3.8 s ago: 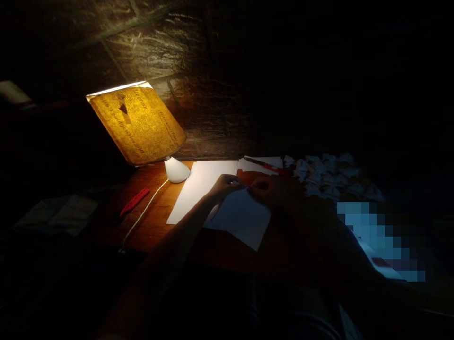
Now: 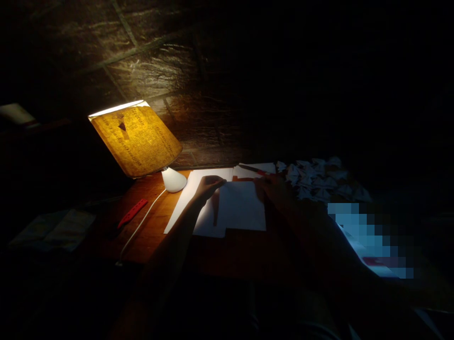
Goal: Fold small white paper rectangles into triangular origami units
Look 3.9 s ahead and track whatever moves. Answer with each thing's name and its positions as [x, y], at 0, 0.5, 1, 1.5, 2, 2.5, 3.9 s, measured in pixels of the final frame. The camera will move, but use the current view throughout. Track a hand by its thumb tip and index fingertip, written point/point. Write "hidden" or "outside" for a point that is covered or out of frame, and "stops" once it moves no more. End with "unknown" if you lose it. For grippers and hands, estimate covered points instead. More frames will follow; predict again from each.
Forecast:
white paper sheet: [242, 205] [241, 200] [235, 214] [232, 218] [230, 191] [235, 203] [230, 206]
left hand: [229, 181]/[223, 185] [224, 176]/[218, 182] [232, 180]/[231, 183] [237, 186]/[238, 176] [215, 167]/[230, 175] [229, 184]/[226, 177] [234, 196]/[244, 194]
right hand: [251, 177]/[260, 187] [255, 173]/[257, 184] [240, 200]/[235, 184] [239, 196]/[240, 190] [253, 174]/[260, 182] [246, 184]/[253, 179] [272, 180]/[269, 178]

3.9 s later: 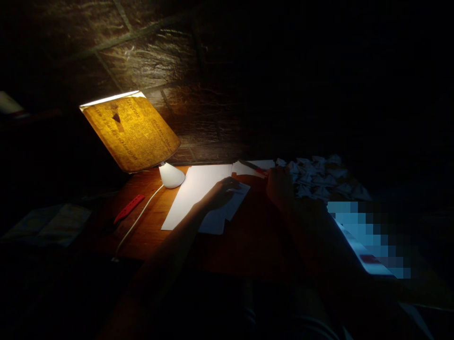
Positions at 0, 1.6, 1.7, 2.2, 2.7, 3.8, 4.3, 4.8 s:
red-handled knife: [262, 171] [259, 163] [258, 162] [261, 157] [247, 165] [253, 157] [269, 184] [271, 206]
right hand: [271, 177]/[268, 175] [252, 181]/[258, 163] [256, 180]/[260, 163] [257, 174]/[262, 163] [254, 175]/[256, 167] [256, 161]/[261, 163] [279, 192]/[279, 190] [279, 217]/[277, 219]

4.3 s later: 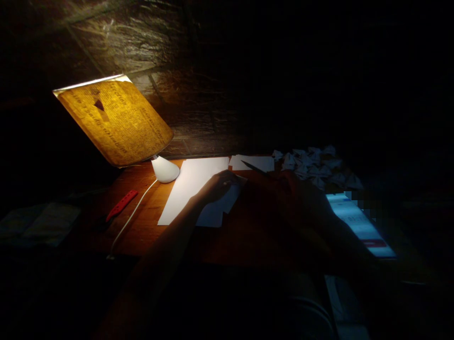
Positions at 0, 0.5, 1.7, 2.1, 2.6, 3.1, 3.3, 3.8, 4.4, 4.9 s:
red-handled knife: [268, 175] [268, 197] [262, 201] [260, 199] [273, 199] [262, 195] [259, 193] [263, 193] [254, 187] [259, 184]
left hand: [230, 182]/[239, 183] [231, 181]/[237, 182] [241, 219]/[252, 197] [241, 219]/[253, 198] [241, 219]/[253, 198] [240, 218]/[251, 199] [240, 218]/[252, 199] [241, 218]/[250, 194] [242, 219]/[247, 190] [241, 217]/[246, 189]
right hand: [277, 183]/[277, 182] [276, 207]/[275, 209] [269, 210]/[268, 209] [268, 206]/[266, 206] [282, 204]/[281, 206] [267, 199]/[266, 197] [264, 197]/[262, 194] [269, 196]/[268, 193] [255, 191]/[255, 189] [262, 190]/[262, 187]

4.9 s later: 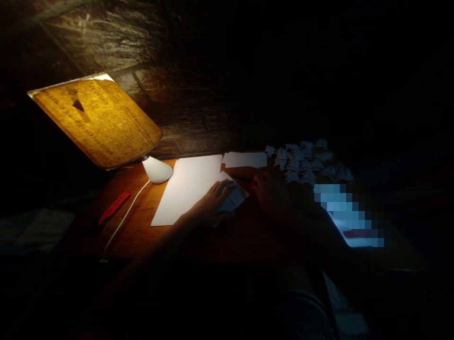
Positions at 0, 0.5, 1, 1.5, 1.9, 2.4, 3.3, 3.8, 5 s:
red-handled knife: [252, 180] [256, 180] [275, 192] [265, 192] [247, 188] [245, 183] [246, 172] [262, 163] [252, 156]
white paper offcut strip: hidden hidden hidden hidden hidden hidden [237, 199] [246, 159] [238, 159]
left hand: [234, 215]/[238, 186] [232, 196]/[235, 186] [237, 197]/[235, 185] [226, 178]/[223, 183] [225, 189]/[227, 182] [223, 199]/[230, 185] [227, 199]/[230, 194] [225, 157]/[234, 152] [229, 187]/[227, 172]
right hand: [255, 187]/[255, 183] [258, 186]/[258, 184] [284, 199]/[281, 201] [274, 199]/[273, 202] [248, 187]/[248, 187] [244, 184]/[245, 184] [251, 178]/[252, 180] [266, 164]/[266, 167] [253, 158]/[250, 160]

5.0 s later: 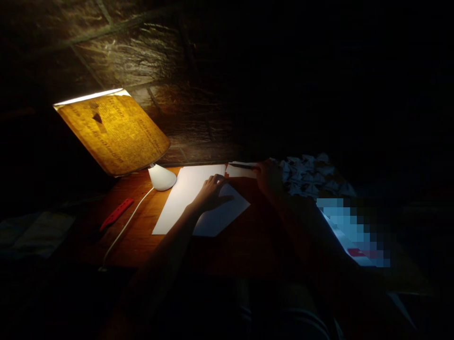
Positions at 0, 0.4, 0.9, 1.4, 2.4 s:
white paper sheet: [223, 208] [226, 208] [222, 209] [219, 225] [222, 216]
left hand: [232, 197]/[230, 182] [232, 193]/[229, 181] [227, 188]/[227, 182] [227, 191]/[226, 183] [230, 197]/[227, 191]
right hand: [256, 169]/[253, 171] [250, 173]/[248, 169] [232, 192]/[235, 192] [234, 190]/[235, 194] [229, 199]/[234, 196]

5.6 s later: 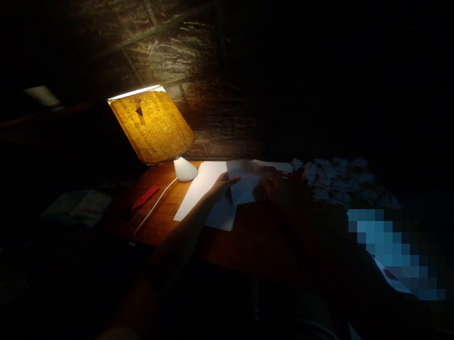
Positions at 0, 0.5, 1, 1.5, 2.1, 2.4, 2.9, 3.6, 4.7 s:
white paper sheet: [250, 181] [252, 178] [251, 181] [251, 182] [251, 177] [251, 177] [252, 178] [249, 187] [257, 189]
left hand: [242, 178]/[241, 175] [241, 178]/[240, 174] [239, 180]/[238, 181] [239, 175]/[240, 168] [243, 181]/[238, 175] [242, 181]/[238, 176] [243, 184]/[240, 173] [242, 178]/[238, 170] [251, 182]/[243, 190]
right hand: [261, 182]/[257, 173] [264, 173]/[265, 176] [268, 167]/[262, 173] [259, 183]/[261, 172] [260, 181]/[264, 171] [262, 183]/[263, 173] [260, 185]/[264, 171] [262, 174]/[253, 180] [251, 185]/[251, 180]

